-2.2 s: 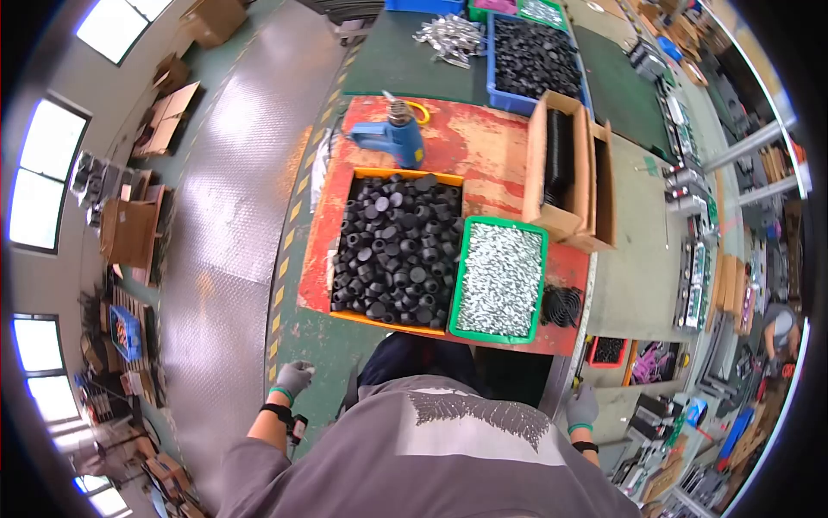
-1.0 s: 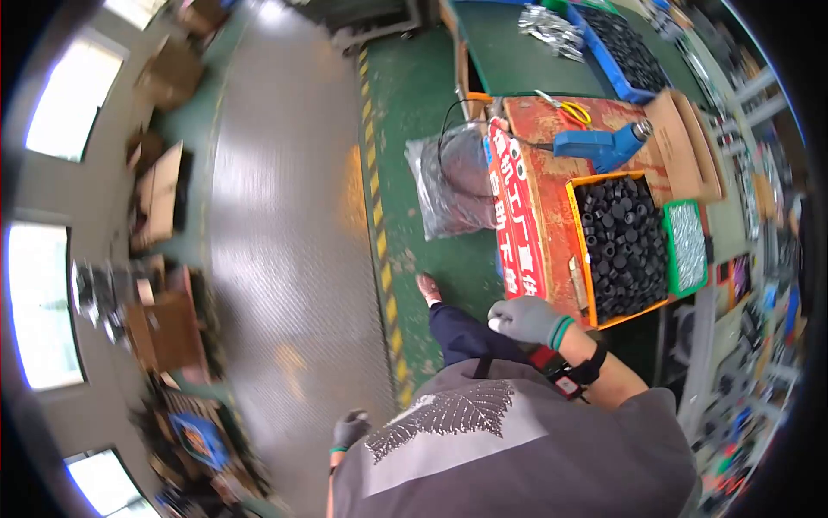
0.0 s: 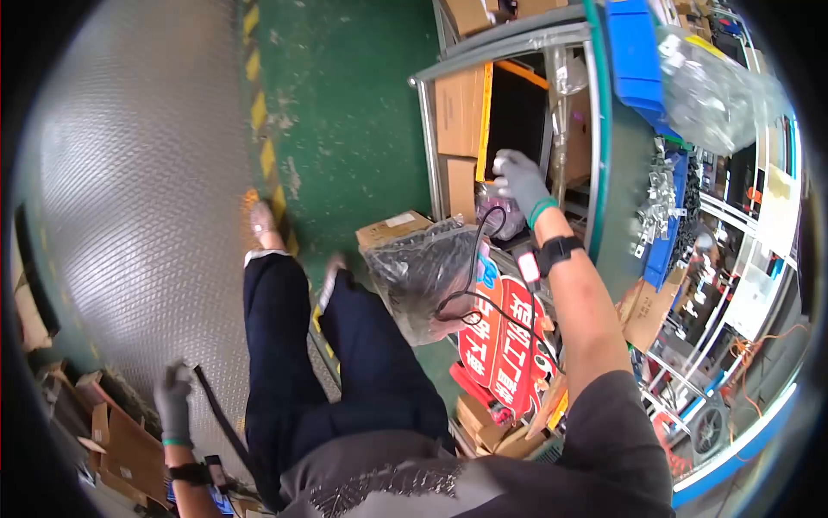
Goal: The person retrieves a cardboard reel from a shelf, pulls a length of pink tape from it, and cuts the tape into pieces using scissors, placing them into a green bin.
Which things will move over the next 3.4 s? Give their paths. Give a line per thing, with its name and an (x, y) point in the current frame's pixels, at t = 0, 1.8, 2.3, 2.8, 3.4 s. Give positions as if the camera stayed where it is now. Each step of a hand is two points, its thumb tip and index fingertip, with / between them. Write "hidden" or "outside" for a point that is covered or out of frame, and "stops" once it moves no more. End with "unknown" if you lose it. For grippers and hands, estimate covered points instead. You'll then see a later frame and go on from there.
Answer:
round cardboard reel: hidden hidden (548, 114) (531, 113) (529, 124)
long pink tape: hidden hidden (541, 107) (509, 109) (507, 119)

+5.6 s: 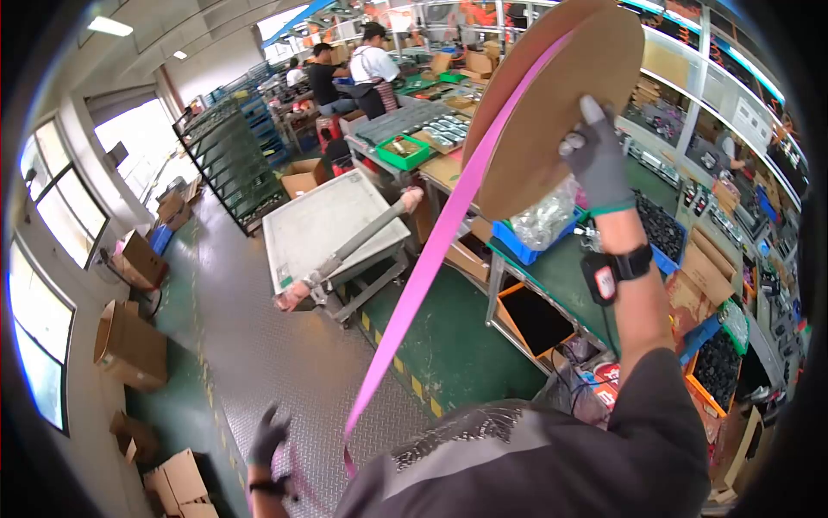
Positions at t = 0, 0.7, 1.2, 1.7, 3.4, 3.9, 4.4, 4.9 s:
round cardboard reel: (559, 109) (648, 129) (616, 139) (615, 135) (578, 185) (563, 155) (568, 143) (559, 124)
long pink tape: (420, 285) (453, 313) (522, 266) (467, 276) (414, 329) (430, 249) (389, 300) (383, 258)
left hand: (284, 431)/(276, 414) (330, 402)/(332, 402) (512, 265)/(506, 252) (401, 341)/(403, 346) (338, 360)/(344, 360) (443, 242)/(450, 253) (331, 335)/(326, 321) (381, 264)/(390, 269)
right hand: (585, 106)/(595, 99) (669, 123)/(655, 113) (646, 142)/(648, 122) (634, 142)/(640, 123) (600, 191)/(630, 190) (577, 159)/(613, 140) (589, 142)/(605, 127) (578, 124)/(604, 110)

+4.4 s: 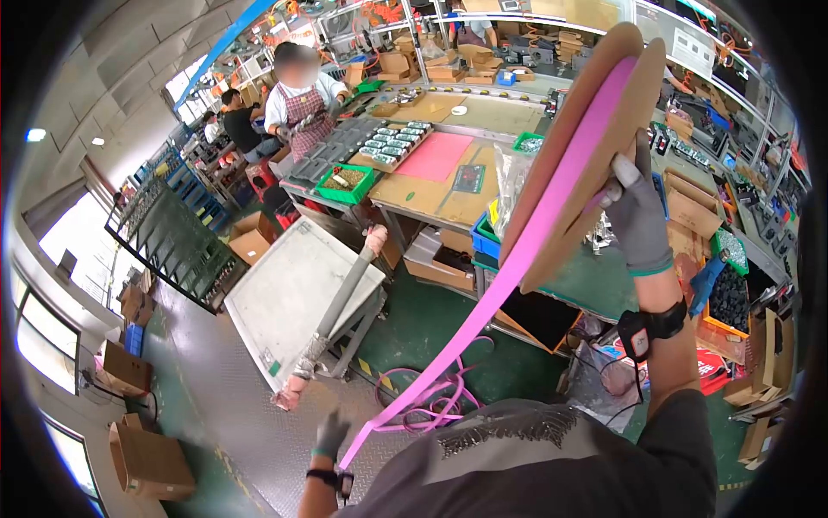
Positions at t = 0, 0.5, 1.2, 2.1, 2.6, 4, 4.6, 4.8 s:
round cardboard reel: (589, 158) (574, 136) (531, 144) (568, 120) (500, 118) (619, 161) (649, 131) (647, 136)
long pink tape: (414, 395) (401, 376) (378, 346) (356, 477) (431, 348) (453, 412) (412, 422) (417, 418)
left hand: (349, 420)/(337, 406) (388, 359)/(399, 357) (381, 340)/(391, 333) (167, 497)/(167, 482) (441, 309)/(423, 266) (424, 334)/(411, 293) (372, 429)/(361, 414) (390, 357)/(375, 329)
right hand: (624, 158)/(625, 127) (610, 137)/(621, 106) (561, 167)/(588, 110) (610, 105)/(602, 89) (546, 117)/(557, 79) (709, 116)/(697, 95) (692, 128)/(690, 116) (691, 131)/(692, 125)

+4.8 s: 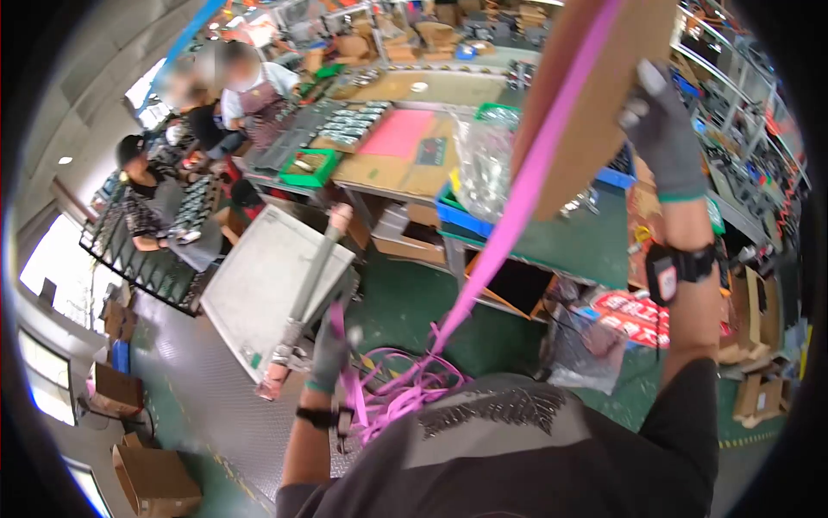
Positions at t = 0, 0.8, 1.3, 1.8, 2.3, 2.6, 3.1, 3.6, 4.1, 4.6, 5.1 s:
round cardboard reel: (598, 84) (573, 97) (546, 135) (597, 110) (607, 107) (597, 118) (594, 123) (588, 95) (599, 103) (607, 97) (587, 93)
long pink tape: (388, 386) (389, 396) (458, 310) (525, 213) (559, 164) (462, 135) (409, 253) (437, 194) (504, 220) (506, 210) (515, 204)
left hand: (361, 331)/(344, 305) (326, 396)/(313, 379) (466, 272)/(466, 263) (519, 207)/(497, 178) (564, 173)/(548, 169) (448, 123)/(426, 113) (162, 452)/(154, 444) (426, 171)/(446, 163) (458, 234)/(466, 238) (432, 213)/(431, 206) (481, 230)/(484, 233)
right hand: (643, 75)/(645, 71) (622, 59)/(619, 38) (605, 88)/(622, 59) (625, 100)/(649, 70) (627, 100)/(635, 81) (615, 108)/(619, 100) (610, 110)/(603, 110) (596, 98)/(618, 79) (622, 85)/(625, 78) (638, 79)/(634, 73) (625, 71)/(627, 58)

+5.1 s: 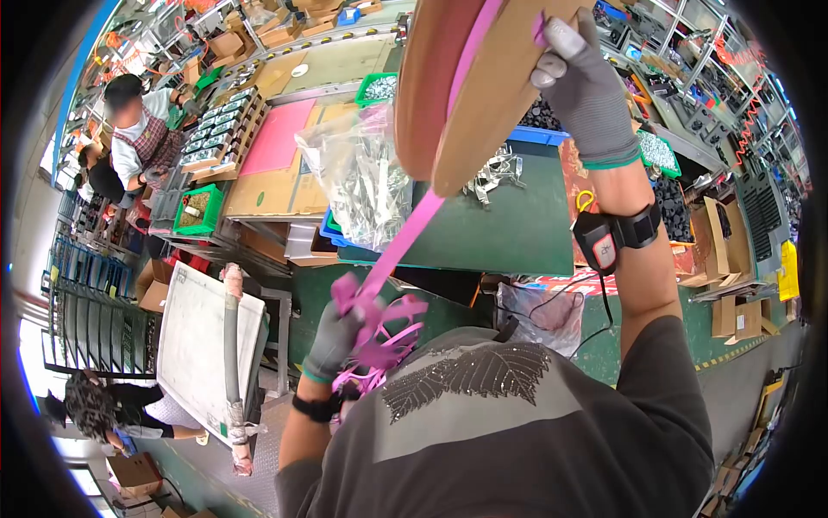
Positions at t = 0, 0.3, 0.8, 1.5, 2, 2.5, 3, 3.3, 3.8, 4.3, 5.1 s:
round cardboard reel: (485, 71) (520, 76) (550, 144) (565, 201) (565, 201) (565, 201) (565, 201) (565, 201) (573, 195) (542, 84) (510, 93)
long pink tape: (375, 324) (345, 386) (386, 304) (506, 211) (497, 223) (434, 265) (431, 287) (502, 243) (520, 225) (519, 190) (485, 219)
left hand: (359, 314)/(369, 301) (295, 424)/(297, 421) (365, 266)/(407, 273) (514, 183)/(507, 203) (522, 231)/(494, 217) (426, 269)/(420, 255) (436, 273)/(444, 285) (505, 223)/(505, 236) (520, 201)/(521, 212) (518, 174)/(512, 196) (468, 193)/(466, 212)
right hand: (562, 27)/outside (578, 37)/(577, 20) (564, 152)/(596, 117) (551, 187)/(550, 166) (523, 199)/(508, 193) (439, 240)/(438, 234) (482, 221)/(476, 215) (585, 200)/(586, 201) (562, 198)/(567, 182) (536, 92)/(532, 66) (585, 170)/(586, 172)

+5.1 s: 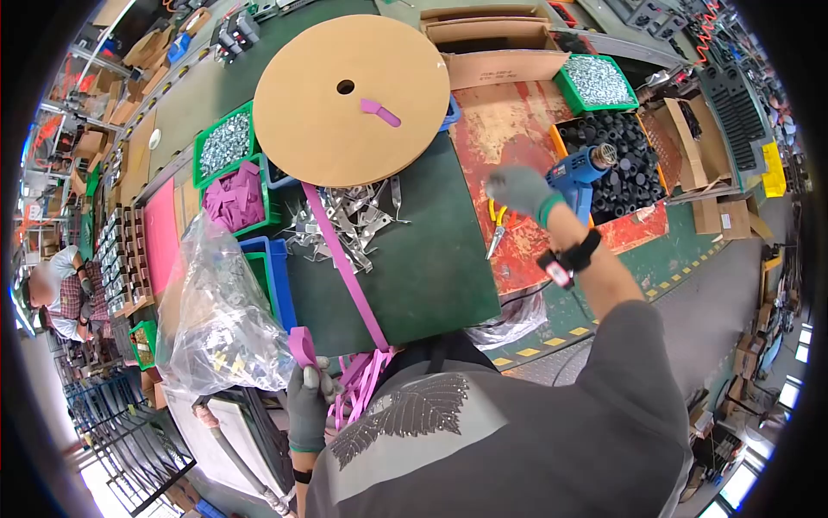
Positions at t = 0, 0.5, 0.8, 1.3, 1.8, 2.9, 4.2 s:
long pink tape: (343, 376) (265, 428) (232, 423) (200, 402) (194, 443) (208, 401) (192, 412)
scissors with red and yellow handles: (497, 225) (485, 231) (379, 248) (179, 383) (89, 398) (215, 446) (177, 434)
clear plastic bag of metal parts: (217, 317) (217, 317) (217, 317) (231, 339) (177, 406) (472, 262) (472, 262)
left hand: (306, 370)/(323, 365) (183, 429)/(190, 409) (192, 392)/(188, 378) (176, 384)/(184, 372) (150, 449)/(149, 432) (201, 412)/(222, 396) (192, 425)/(208, 415)
right hand: (486, 185)/(491, 182) (513, 225)/(489, 218) (410, 263)/(386, 206) (196, 380)/(173, 356) (117, 406)/(81, 361) (244, 442)/(243, 411) (189, 420)/(206, 420)

